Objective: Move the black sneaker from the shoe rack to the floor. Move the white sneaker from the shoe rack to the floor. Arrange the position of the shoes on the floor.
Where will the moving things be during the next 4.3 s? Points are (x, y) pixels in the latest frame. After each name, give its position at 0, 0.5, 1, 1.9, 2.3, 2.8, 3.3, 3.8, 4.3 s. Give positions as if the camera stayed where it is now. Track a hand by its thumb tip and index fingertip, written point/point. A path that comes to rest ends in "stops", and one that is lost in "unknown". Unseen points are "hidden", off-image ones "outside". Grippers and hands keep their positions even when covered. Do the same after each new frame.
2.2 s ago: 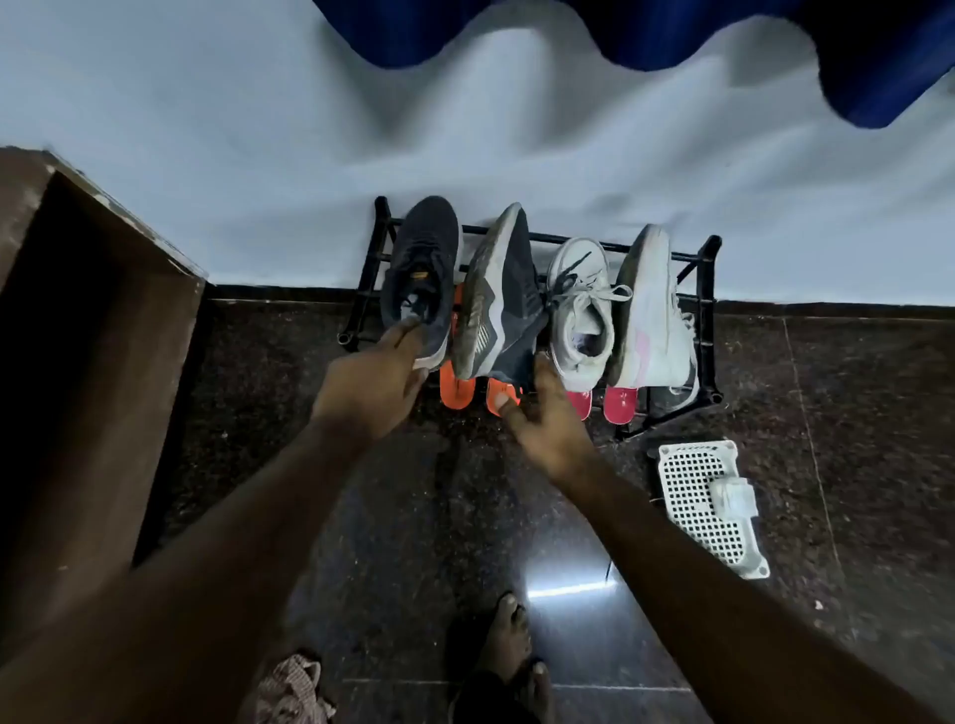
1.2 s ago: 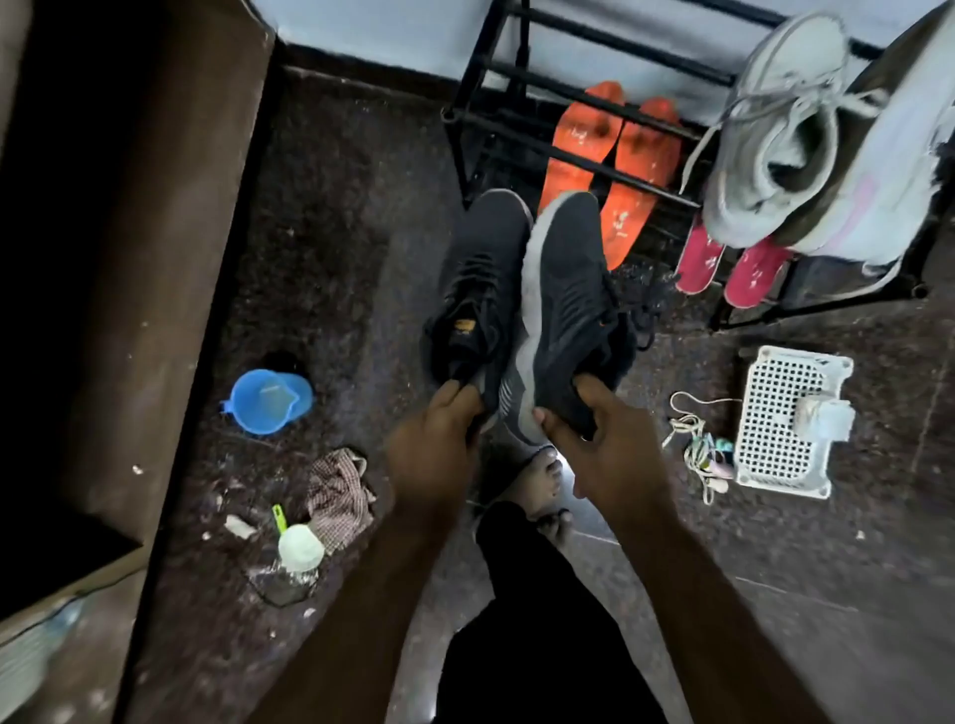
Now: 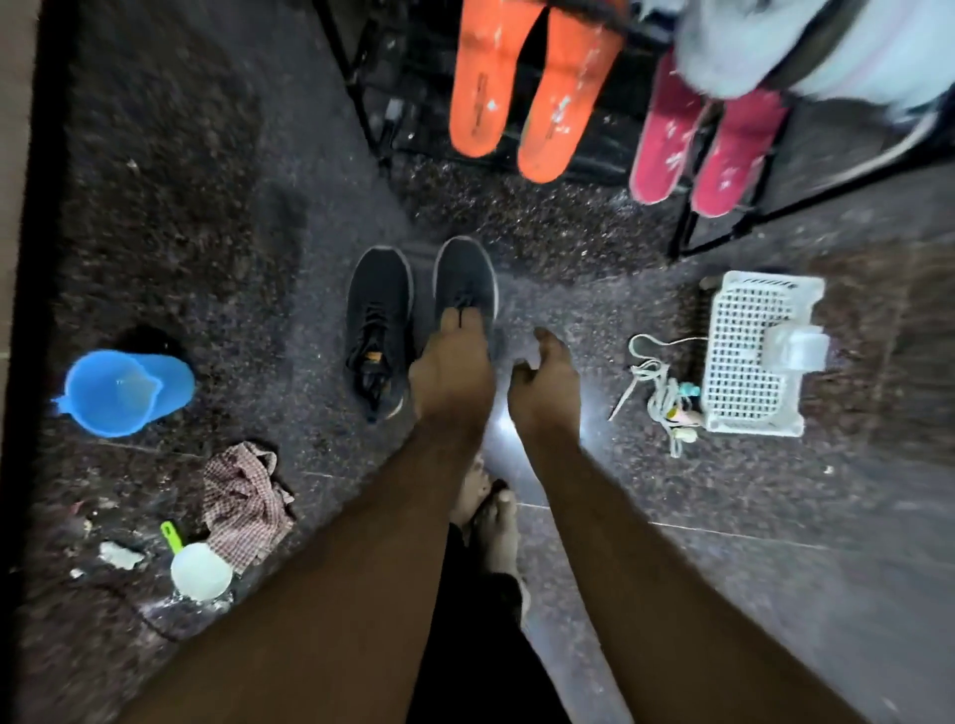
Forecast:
black sneaker: (466, 291) (458, 318) stops
white sneaker: (739, 37) (739, 37) (638, 23) (545, 335) (529, 324) (547, 313) (530, 398) (518, 521) (556, 430)
white sneaker: (880, 48) (880, 48) (899, 33) (604, 349) (600, 335) (598, 330) (575, 394) (565, 487) (596, 440)
left hand: (473, 339)/(467, 314) (843, 73)/outside (702, 181)/(712, 128) (552, 405)/(552, 402) (546, 404)/(547, 386) (549, 395)/(541, 380) (529, 431)/(533, 414) (510, 528)/(505, 490) (554, 467)/(556, 437)
right hand: (524, 364)/(535, 330) outside (904, 96)/(936, 85) (575, 416)/(587, 405) (560, 394)/(579, 382) (554, 384)/(575, 371) (568, 423)/(582, 395) (572, 500)/(605, 471) (566, 479)/(580, 458)

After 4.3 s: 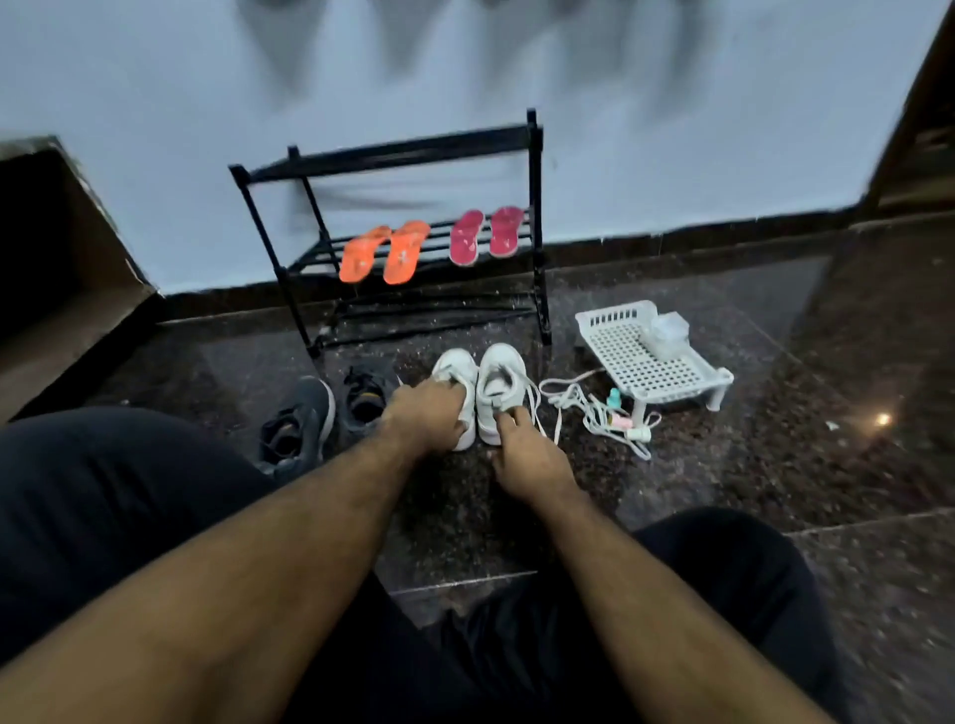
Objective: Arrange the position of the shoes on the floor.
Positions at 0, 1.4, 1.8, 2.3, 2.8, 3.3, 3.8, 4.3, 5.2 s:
black sneaker: (295, 425) (295, 425) (295, 425) (301, 427) (317, 389) (313, 391) stops
black sneaker: (366, 400) (357, 402) (357, 411) (357, 403) (350, 383) (352, 377) (361, 389) stops
white sneaker: (455, 388) (449, 397) (449, 397) (449, 397) (449, 397) (449, 397) (448, 385) (444, 369) (438, 369)
white sneaker: (501, 388) (496, 390) (496, 390) (496, 390) (496, 390) (496, 390) (495, 383) (489, 367) (479, 365)
left hand: (465, 420)/(456, 391) (381, 466)/(364, 433) (352, 500)/(337, 464) (292, 470)/(272, 461) (318, 429)/(305, 410) (331, 417)/(316, 392) (454, 452)/(464, 421) (458, 434)/(454, 389) (472, 454)/(462, 406)
right hand: (494, 447)/(501, 423) (414, 497)/(416, 450) (407, 496)/(394, 448) (376, 471)/(367, 416) (364, 452)/(340, 401) (374, 454)/(354, 395) (495, 423)/(502, 377) (478, 407)/(484, 372) (482, 440)/(501, 401)

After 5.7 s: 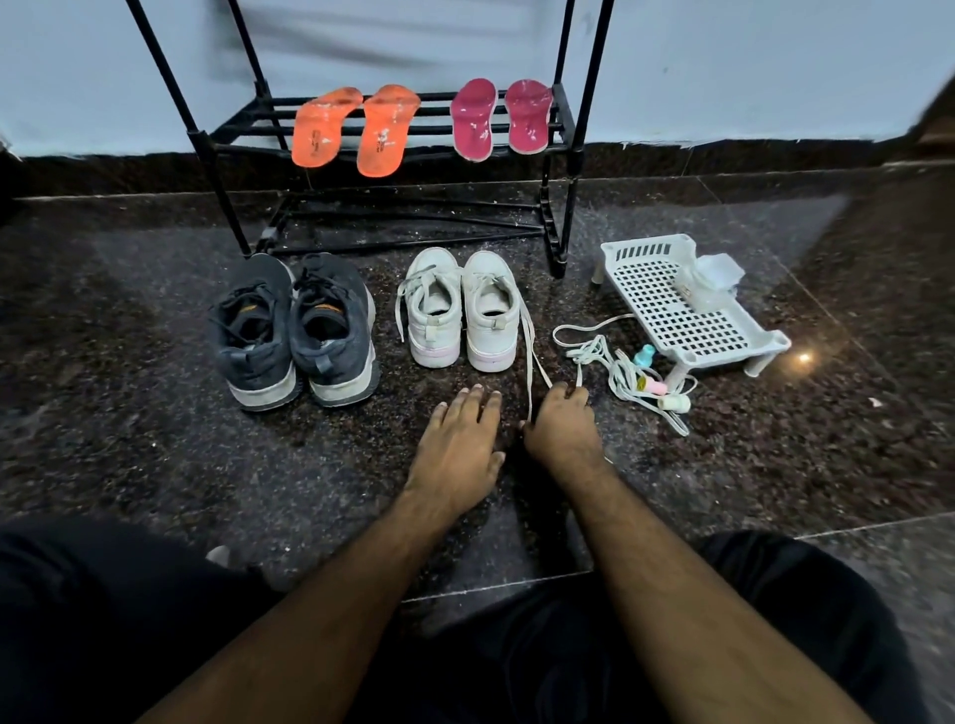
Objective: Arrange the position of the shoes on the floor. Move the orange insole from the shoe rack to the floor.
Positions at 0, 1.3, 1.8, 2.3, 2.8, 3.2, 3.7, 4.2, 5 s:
orange insole: (322, 127) (322, 127) (322, 127) (322, 127) (322, 127) (322, 127) (322, 127) (327, 184) (413, 405)
orange insole: (385, 130) (385, 130) (385, 130) (385, 130) (385, 130) (385, 130) (381, 134) (396, 191) (481, 424)
left hand: (504, 445)/(494, 382) (497, 389)/(477, 332) (491, 401)/(462, 339) (472, 429)/(439, 361) (415, 319)/(388, 244) (352, 228)/(317, 163) (321, 149)/(324, 151) (315, 222)/(279, 221) (449, 498)/(442, 451)
right hand: (522, 422)/(565, 388) (535, 352)/(537, 334) (518, 384)/(527, 363) (494, 423)/(507, 374) (451, 348)/(462, 297) (388, 260)/(394, 216) (359, 198)/(375, 157) (383, 234)/(410, 233) (518, 483)/(514, 457)

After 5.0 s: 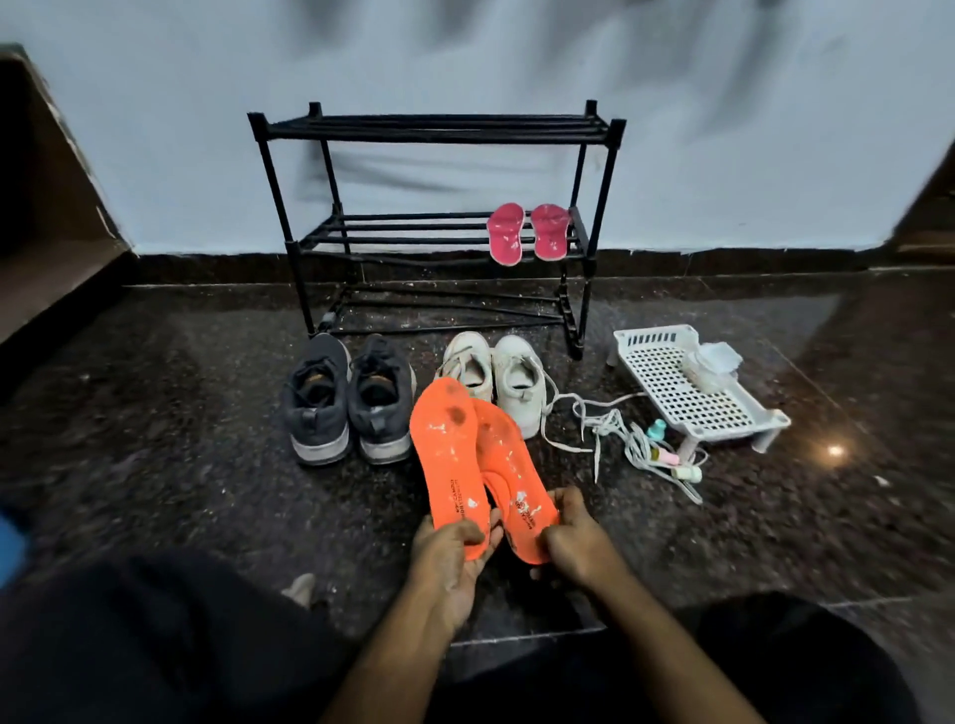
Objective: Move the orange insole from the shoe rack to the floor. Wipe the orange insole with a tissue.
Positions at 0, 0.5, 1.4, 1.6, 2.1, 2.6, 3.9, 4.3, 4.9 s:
orange insole: (451, 463) (440, 509) (429, 510) (433, 509) (441, 499) (456, 507) (450, 491) (435, 497) (435, 497)
orange insole: (512, 481) (513, 522) (498, 532) (499, 545) (504, 535) (521, 523) (515, 516) (513, 505) (513, 505)
left hand: (484, 544)/(478, 501) (469, 572)/(415, 559) (479, 592)/(421, 526) (467, 593)/(420, 526) (475, 564)/(421, 507) (497, 575)/(425, 518) (484, 543)/(451, 513) (529, 523)/(525, 482) (647, 455)/(633, 417)
right hand: (545, 533)/(541, 509) (566, 560)/(565, 542) (530, 578)/(534, 564) (538, 573)/(536, 554) (483, 580)/(499, 531) (506, 568)/(521, 514) (508, 545)/(523, 496) (551, 512)/(568, 475) (672, 446)/(692, 429)

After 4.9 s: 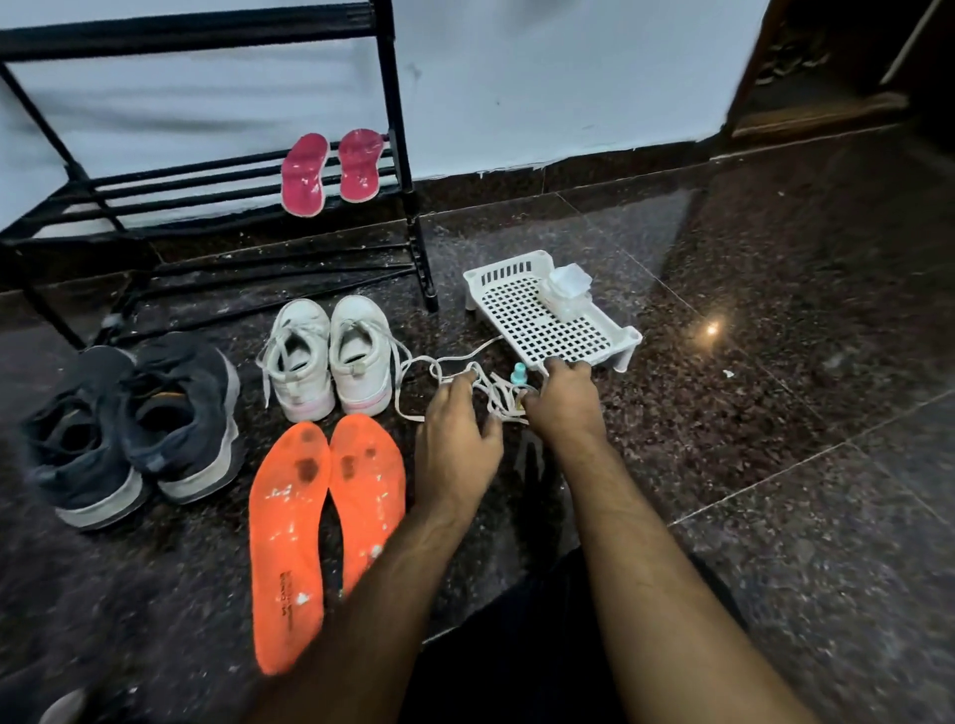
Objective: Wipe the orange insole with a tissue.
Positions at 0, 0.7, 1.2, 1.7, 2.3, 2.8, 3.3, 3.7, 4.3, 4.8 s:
white plastic basket tray: (548, 316) (553, 330) (572, 372) stops
white tissue: (569, 282) (569, 282) (569, 282) (598, 329) (590, 312) (564, 333) (564, 347) (562, 343) (547, 338) (431, 395)
left hand: (493, 417)/(473, 377) (562, 395)/(561, 371) (585, 409)/(578, 413) (584, 347)/(578, 336) (568, 324)/(562, 321) (553, 318)/(540, 313) (557, 327)/(546, 312) (561, 328)/(547, 313) (529, 313)/(538, 319) (400, 373)/(416, 377)
right hand: (523, 396)/(544, 371) (562, 388)/(568, 384) (600, 355)/(606, 363) (617, 324)/(638, 313) (606, 304)/(603, 298) (589, 342)/(570, 317) (572, 324)/(561, 305) (566, 327)/(564, 313) (553, 312)/(552, 317) (438, 359)/(435, 366)

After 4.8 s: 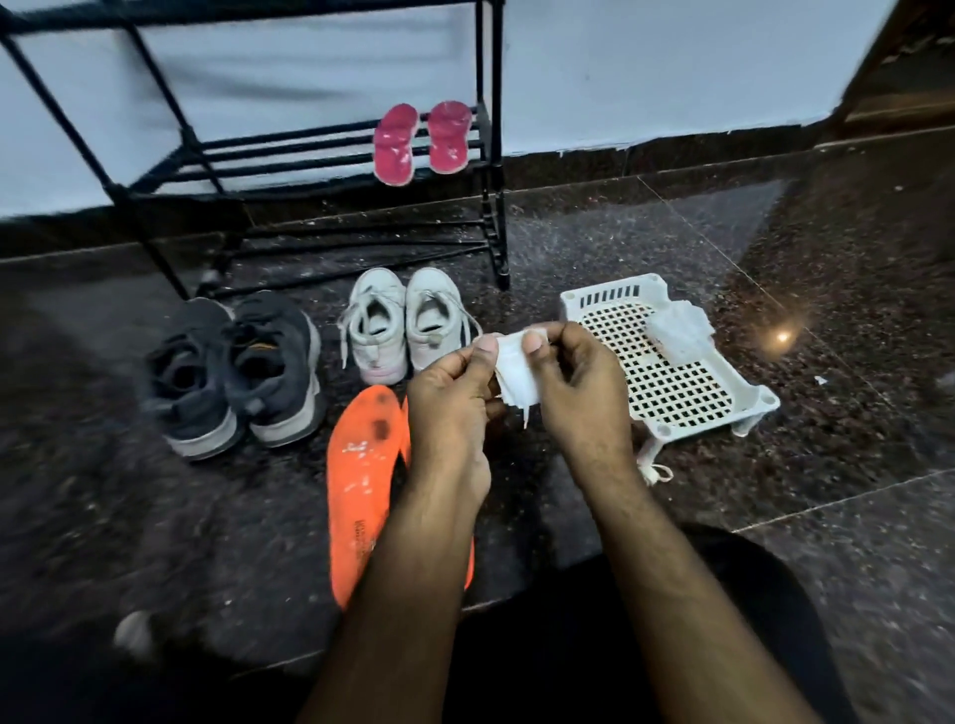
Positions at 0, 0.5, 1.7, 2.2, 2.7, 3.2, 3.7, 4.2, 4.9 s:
orange insole: (360, 493) (360, 493) (360, 493) (394, 511) (389, 509) (389, 509) (389, 510) (386, 516) (384, 519)
white tissue: (515, 369) (386, 435) (387, 450) (382, 459) (386, 448) (391, 455) (389, 456) (388, 445) (387, 445)
left hand: (493, 342)/(508, 348) (332, 433)/(342, 440) (359, 501)/(347, 481) (353, 525)/(339, 443) (362, 510)/(340, 434) (363, 511)/(340, 436) (363, 511)/(340, 435) (361, 519)/(343, 437) (358, 523)/(344, 439)
right hand: (531, 332)/(526, 339) (383, 418)/(391, 411) (393, 452)/(378, 450) (390, 464)/(373, 456) (394, 449)/(374, 442) (405, 449)/(379, 450) (396, 451)/(380, 457) (395, 452)/(381, 447) (390, 448)/(378, 444)

